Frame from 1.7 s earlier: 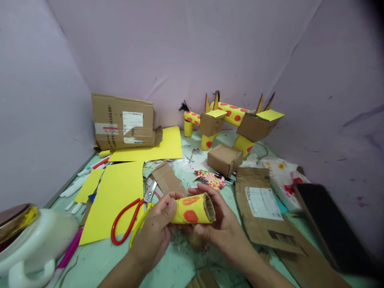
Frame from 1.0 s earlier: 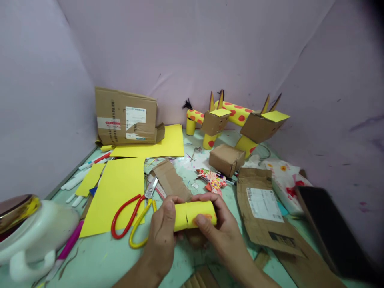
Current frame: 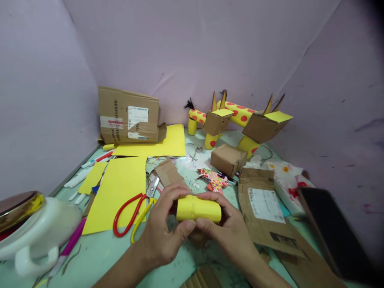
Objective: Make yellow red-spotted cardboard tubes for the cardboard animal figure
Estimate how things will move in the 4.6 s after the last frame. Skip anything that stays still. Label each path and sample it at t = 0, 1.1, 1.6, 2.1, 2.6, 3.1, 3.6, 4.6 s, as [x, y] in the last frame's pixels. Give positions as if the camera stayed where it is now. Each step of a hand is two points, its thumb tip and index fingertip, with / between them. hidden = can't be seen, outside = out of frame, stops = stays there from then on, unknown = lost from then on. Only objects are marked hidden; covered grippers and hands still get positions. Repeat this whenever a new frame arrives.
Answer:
yellow red-spotted cardboard tube: [199, 210] [205, 205] [205, 200] [202, 199] [202, 212] [199, 214] [212, 197] [198, 219]
yellow paper strip: [92, 178] [93, 171] [141, 173] [191, 216] [195, 220] [191, 222] [197, 202] [190, 216]
left hand: [191, 220]/[189, 197] [98, 180]/[89, 178] [135, 172]/[131, 173] [185, 204]/[179, 219] [184, 211]/[176, 227] [183, 212]/[174, 226] [190, 216]/[188, 212] [192, 234]/[186, 207]
right hand: [196, 221]/[199, 202] [203, 212]/[201, 195] [202, 207]/[203, 196] [204, 210]/[198, 188] [215, 233]/[193, 192] [201, 212]/[192, 200] [207, 204]/[213, 187] [194, 230]/[204, 190]

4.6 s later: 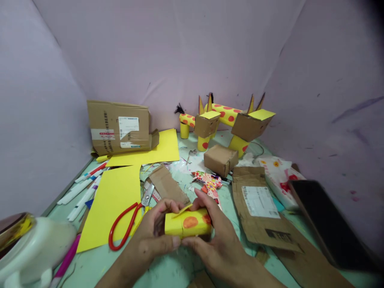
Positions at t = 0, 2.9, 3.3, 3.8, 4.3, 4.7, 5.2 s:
yellow red-spotted cardboard tube: [190, 224] [195, 205] [200, 196] [191, 210] [181, 241] [182, 251] [190, 259]
yellow paper strip: [176, 222] [120, 149] [155, 216] [161, 207] [168, 203] [165, 204] [166, 215]
left hand: [182, 241]/[177, 213] [109, 159]/[110, 156] [160, 204]/[158, 205] [169, 218]/[169, 201] [169, 207]/[163, 197] [165, 202]/[160, 206] [165, 207]/[160, 212]
right hand: [188, 236]/[194, 194] [193, 213]/[192, 197] [201, 202]/[199, 188] [190, 218]/[189, 200] [186, 257]/[176, 227] [186, 265]/[175, 230] [195, 273]/[182, 236]

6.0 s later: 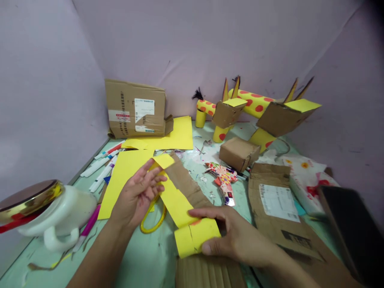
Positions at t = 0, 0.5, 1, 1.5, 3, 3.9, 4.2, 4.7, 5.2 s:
yellow red-spotted cardboard tube: [197, 237] [194, 220] [190, 224] [194, 218] [196, 221] [201, 209] [203, 211] [199, 209] [200, 213]
yellow paper strip: [172, 194] [179, 179] [169, 183] [174, 177] [178, 177] [190, 176] [199, 182] [191, 174] [192, 176]
left hand: [159, 175]/[157, 163] [185, 197]/[183, 206] [182, 196]/[182, 200] [182, 195]/[187, 194] [183, 196]/[179, 208] [194, 219]/[192, 192] [194, 225]/[191, 191] [195, 217]/[193, 189] [199, 216]/[194, 198]
right hand: [200, 254]/[189, 215] [195, 236]/[189, 204] [194, 231]/[195, 210] [197, 218]/[199, 203] [200, 227]/[193, 200] [204, 207]/[202, 194] [205, 202]/[202, 194] [205, 231]/[196, 187] [198, 223]/[197, 201]

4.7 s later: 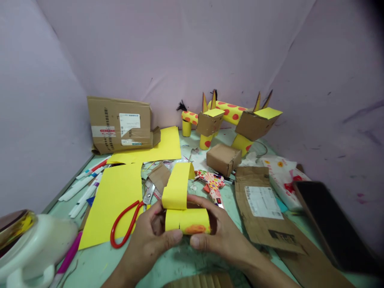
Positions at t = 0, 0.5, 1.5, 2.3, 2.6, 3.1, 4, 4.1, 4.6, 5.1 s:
yellow red-spotted cardboard tube: [187, 222] [190, 225] [197, 217] [191, 220] [197, 217] [196, 217] [196, 218] [196, 217] [198, 217] [192, 230]
yellow paper strip: [178, 186] [179, 187] [186, 184] [185, 186] [188, 190] [187, 190] [187, 189] [187, 189] [187, 188] [178, 196]
left hand: [184, 230]/[181, 200] [187, 229]/[184, 210] [184, 223]/[179, 226] [182, 218]/[176, 238] [183, 221]/[177, 217] [179, 219]/[169, 228] [173, 216]/[165, 230] [173, 217]/[167, 232] [181, 220]/[171, 209] [189, 238]/[187, 211]
right hand: [193, 245]/[184, 198] [187, 237]/[187, 213] [195, 209]/[187, 211] [187, 235]/[188, 206] [193, 217]/[190, 212] [194, 217]/[188, 213] [192, 222]/[188, 212] [191, 226]/[189, 210] [190, 224]/[190, 207] [184, 245]/[185, 220]

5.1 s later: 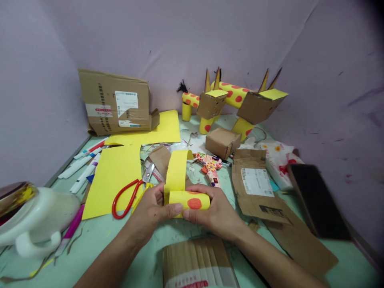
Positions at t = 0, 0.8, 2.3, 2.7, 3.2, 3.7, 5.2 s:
yellow red-spotted cardboard tube: [189, 202] [192, 204] [189, 199] [199, 186] [191, 194] [192, 199] [190, 190]
yellow paper strip: [176, 173] [179, 185] [205, 223] [187, 231] [173, 236] [169, 210] [193, 214]
left hand: [186, 207]/[185, 187] [182, 201]/[188, 206] [177, 222]/[188, 232] [168, 227]/[185, 237] [185, 206]/[182, 187] [183, 212]/[183, 193] [191, 200]/[180, 182]
right hand: [182, 215]/[182, 195] [185, 215]/[181, 200] [192, 209]/[184, 200] [194, 196]/[195, 178] [188, 206]/[189, 186] [187, 213]/[187, 189] [191, 202]/[193, 176]

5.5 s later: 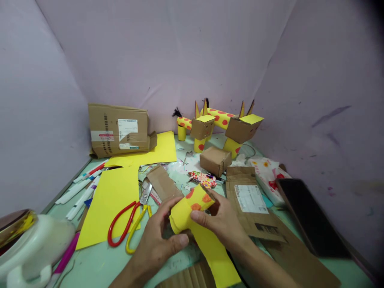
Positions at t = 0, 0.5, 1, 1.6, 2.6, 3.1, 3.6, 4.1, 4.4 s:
yellow red-spotted cardboard tube: [191, 209] [179, 215] [175, 213] [171, 214] [173, 215] [173, 217] [170, 209] [169, 211] [177, 215]
yellow paper strip: [211, 252] [205, 261] [193, 235] [186, 233] [187, 234] [184, 234] [186, 228] [189, 246] [195, 254]
left hand: [189, 234]/[181, 199] [199, 234]/[192, 207] [190, 237]/[189, 213] [172, 207]/[179, 202] [179, 216]/[183, 211] [185, 232]/[183, 209] [173, 212]/[177, 195] [174, 213]/[178, 198] [180, 217]/[183, 196]
right hand: [189, 215]/[191, 199] [179, 235]/[184, 197] [183, 225]/[187, 224] [178, 234]/[181, 235] [185, 223]/[186, 226] [186, 222]/[189, 227] [188, 220]/[188, 222] [189, 217]/[189, 216] [178, 232]/[178, 208]

